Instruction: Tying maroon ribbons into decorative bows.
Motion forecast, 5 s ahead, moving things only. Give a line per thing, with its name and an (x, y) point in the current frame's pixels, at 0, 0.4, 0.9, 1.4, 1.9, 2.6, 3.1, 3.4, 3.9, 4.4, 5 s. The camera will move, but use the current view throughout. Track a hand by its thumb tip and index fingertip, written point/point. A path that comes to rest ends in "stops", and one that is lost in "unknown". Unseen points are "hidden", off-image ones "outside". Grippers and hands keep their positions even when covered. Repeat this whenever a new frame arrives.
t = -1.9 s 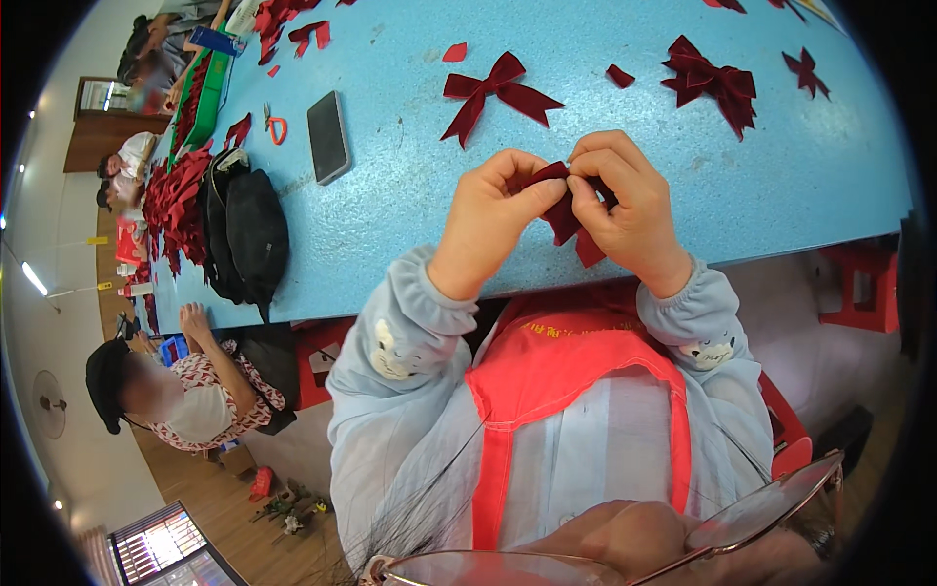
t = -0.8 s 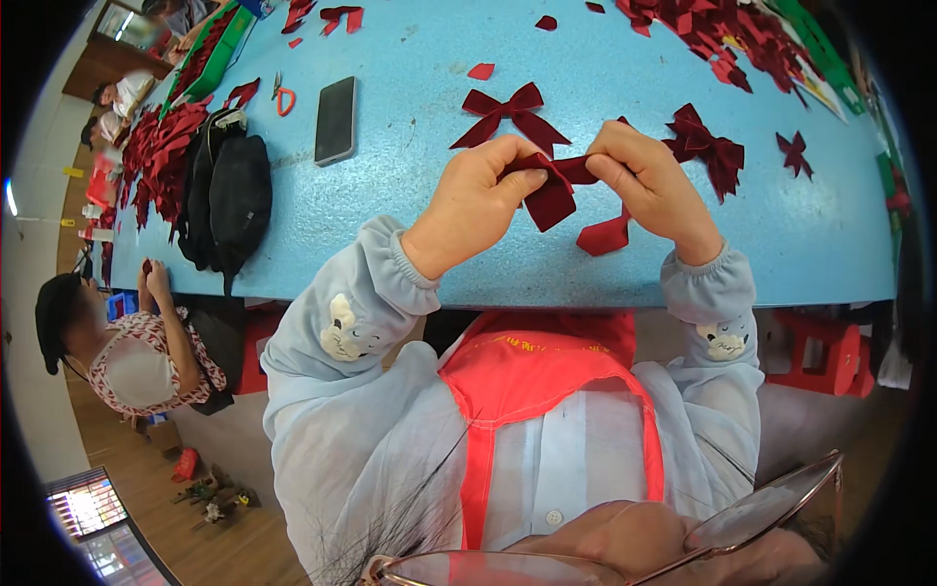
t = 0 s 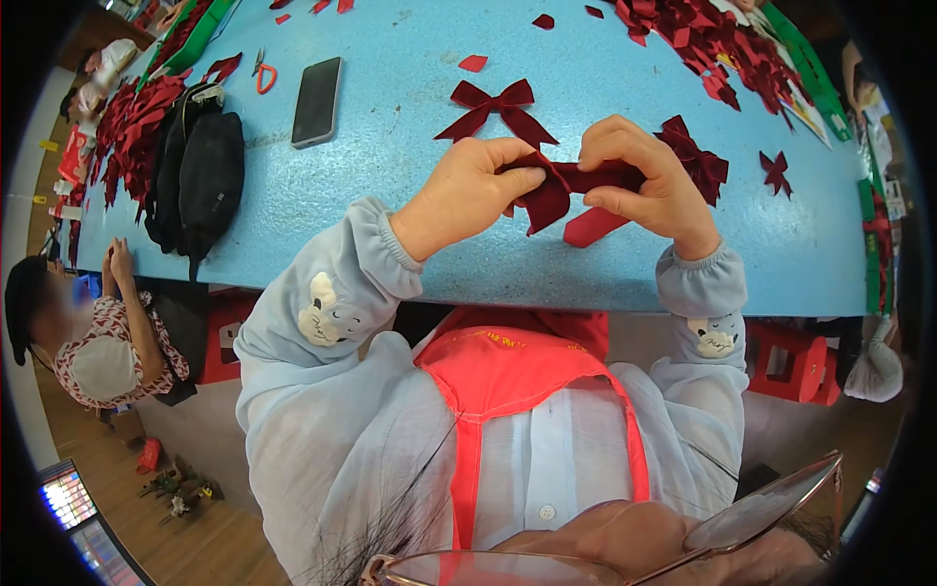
maroon velvet ribbon: (564, 183) (565, 165) (575, 173) (569, 173) (572, 193) (567, 183) (557, 169) (562, 170) (543, 140) (585, 160) (588, 164)
left hand: (539, 175)/(546, 169) (553, 148)/(557, 146) (563, 158)/(566, 152) (552, 155)/(562, 161) (556, 187)/(558, 186) (553, 177)/(553, 175) (545, 161)/(548, 154) (552, 161)/(555, 158) (536, 137)/(533, 139) (576, 156)/(577, 150) (579, 160)/(578, 159)
right hand: (593, 193)/(595, 173) (587, 187)/(591, 176) (596, 198)/(600, 189) (593, 177)/(598, 186) (599, 187)/(596, 170) (590, 151)/(592, 157) (569, 142)/(583, 145) (576, 137)/(584, 142) (567, 152)/(576, 147) (621, 128)/(624, 129) (616, 127)/(623, 138)

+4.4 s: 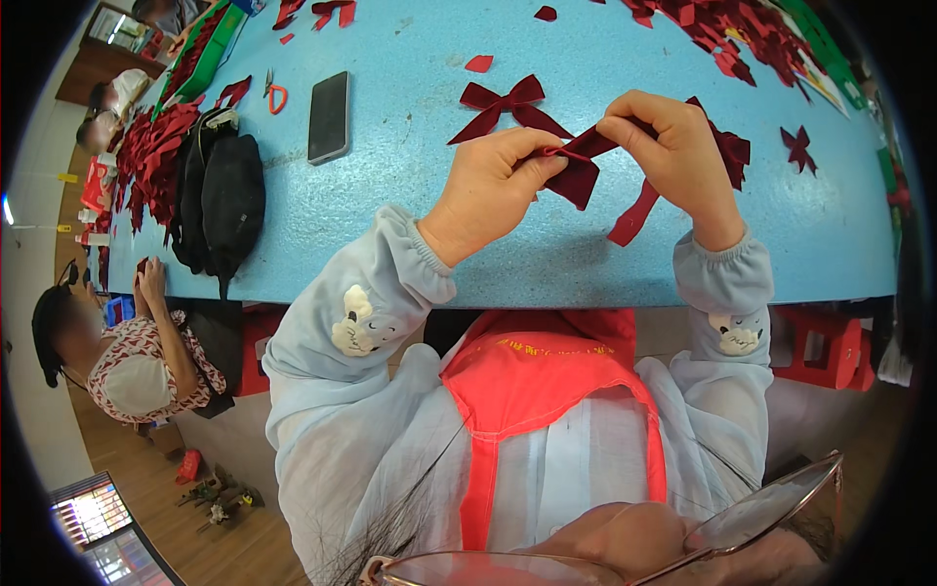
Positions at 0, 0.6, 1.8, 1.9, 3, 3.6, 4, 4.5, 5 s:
maroon velvet ribbon: (575, 164) (584, 166) (599, 210) (597, 208) (602, 172) (643, 231) (640, 240) (634, 252) (629, 249)
left hand: (565, 162)/(567, 154) (573, 163)/(574, 162) (581, 214)/(577, 217) (581, 211)/(577, 216) (593, 176)/(592, 176) (634, 238)/(633, 234) (626, 243)/(626, 240) (625, 251)/(625, 250) (623, 244)/(621, 248)
right hand: (611, 125)/(616, 125) (610, 123)/(621, 134) (632, 209)/(629, 194) (626, 208)/(624, 193) (638, 196)/(634, 184) (666, 239)/(662, 213) (660, 254)/(648, 227) (653, 256)/(645, 247) (646, 248)/(642, 246)

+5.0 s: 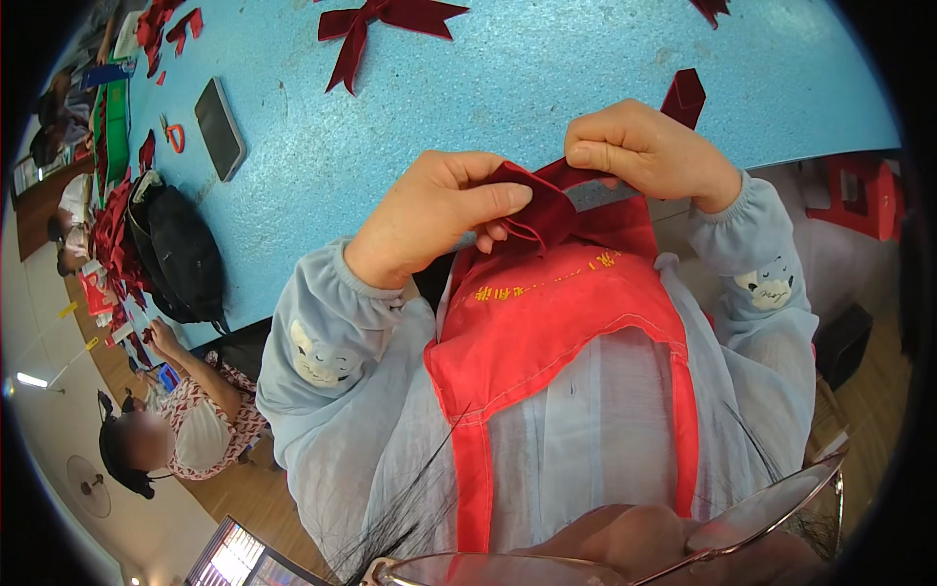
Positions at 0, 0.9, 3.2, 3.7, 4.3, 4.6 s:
maroon velvet ribbon: (550, 190) (548, 167) (534, 159) (535, 169) (516, 129) (440, 84)
left hand: (528, 194)/(537, 192) (525, 175)/(538, 175) (502, 154)/(509, 160) unknown
right hand: (588, 177)/(582, 172) (588, 147)/(563, 132) (585, 140)/(568, 162) (568, 136)/(584, 169) (551, 88)/(555, 82) (478, 33)/(492, 13)

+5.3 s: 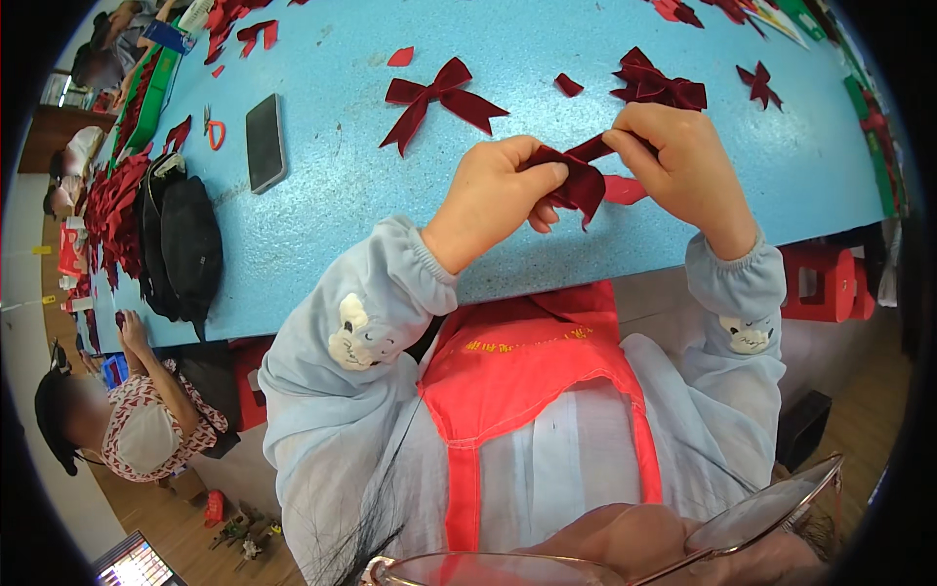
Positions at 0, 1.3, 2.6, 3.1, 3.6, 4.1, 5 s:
maroon velvet ribbon: (578, 168) (584, 135) (619, 166) (616, 169) (623, 173) (630, 156) (708, 172)
left hand: (565, 170)/(569, 175) (574, 122)/(579, 128) (613, 141)/(610, 147) (621, 146)/(617, 146) (630, 157)/(619, 142) (622, 168)/(621, 180) (646, 256)/(650, 244)
right hand: (621, 138)/(631, 135) (603, 169)/(598, 142) (632, 147)/(628, 135) (624, 155)/(612, 146) (631, 160)/(623, 161) (644, 147)/(635, 146) (773, 155)/(754, 150)

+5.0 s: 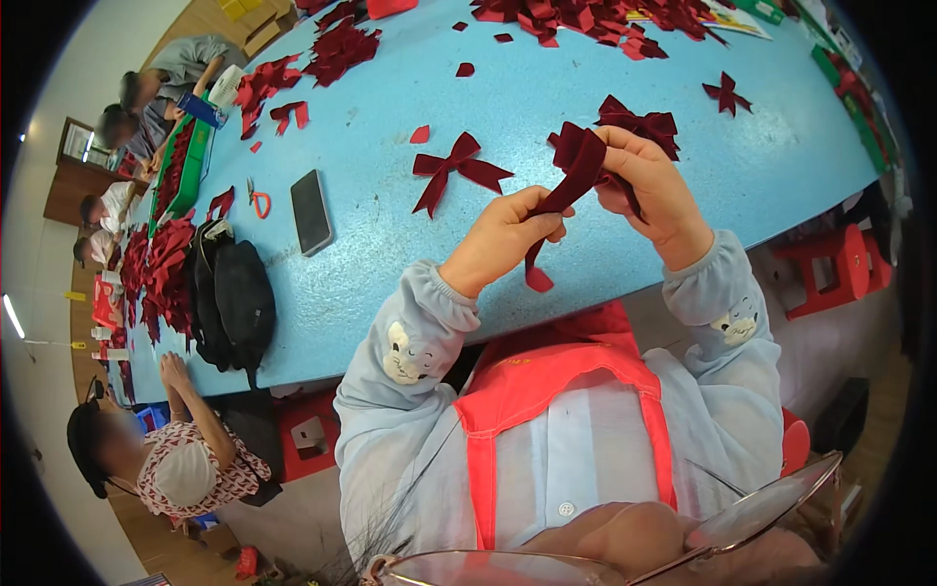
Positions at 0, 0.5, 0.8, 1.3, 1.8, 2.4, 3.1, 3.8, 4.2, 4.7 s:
maroon velvet ribbon: (577, 168) (525, 179) (536, 188) (581, 216) (574, 202) (561, 191) (600, 177) (634, 151) (617, 171) (656, 161)
left hand: (563, 218)/(569, 215) (504, 242)/(505, 239) (506, 231)/(527, 268) (571, 177)/(581, 187) (564, 167)/(574, 171) (549, 156)/(561, 158) (596, 156)/(605, 155) (589, 229)/(598, 211) (603, 184)/(593, 177) (656, 176)/(651, 169)
right hand: (598, 148)/(588, 150) (545, 135)/(532, 138) (548, 163)/(543, 167) (606, 229)/(598, 227) (599, 233)/(590, 225) (585, 226)/(577, 221) (593, 204)/(586, 199) (649, 146)/(646, 132) (633, 157)/(631, 144) (665, 166)/(662, 155)

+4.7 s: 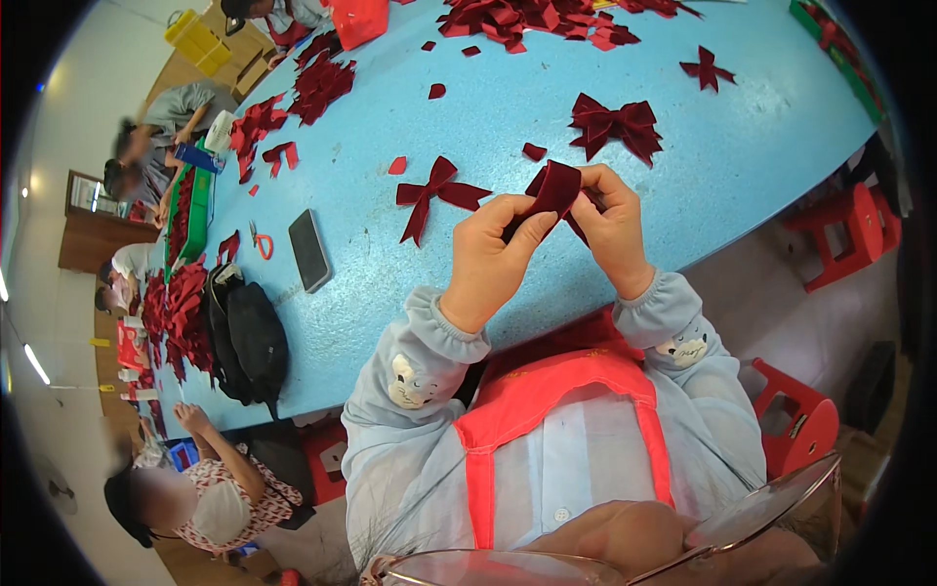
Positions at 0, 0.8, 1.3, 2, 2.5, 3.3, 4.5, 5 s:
maroon velvet ribbon: (555, 193) (586, 202) (579, 203) (566, 215) (509, 232) (455, 251) (453, 219) (459, 228)
left hand: (548, 215)/(547, 205) (591, 221)/(589, 218) (569, 236)/(579, 208) (550, 244)/(568, 216) (499, 216)/(493, 209) (437, 233)/(447, 229) (427, 208)/(430, 203) (444, 225)/(447, 223)
right hand: (572, 193)/(567, 182) (592, 189)/(585, 175) (585, 195)/(582, 181) (571, 209)/(565, 200) (538, 237)/(523, 230) (480, 256)/(468, 240) (475, 214)/(470, 208) (471, 222)/(461, 216)

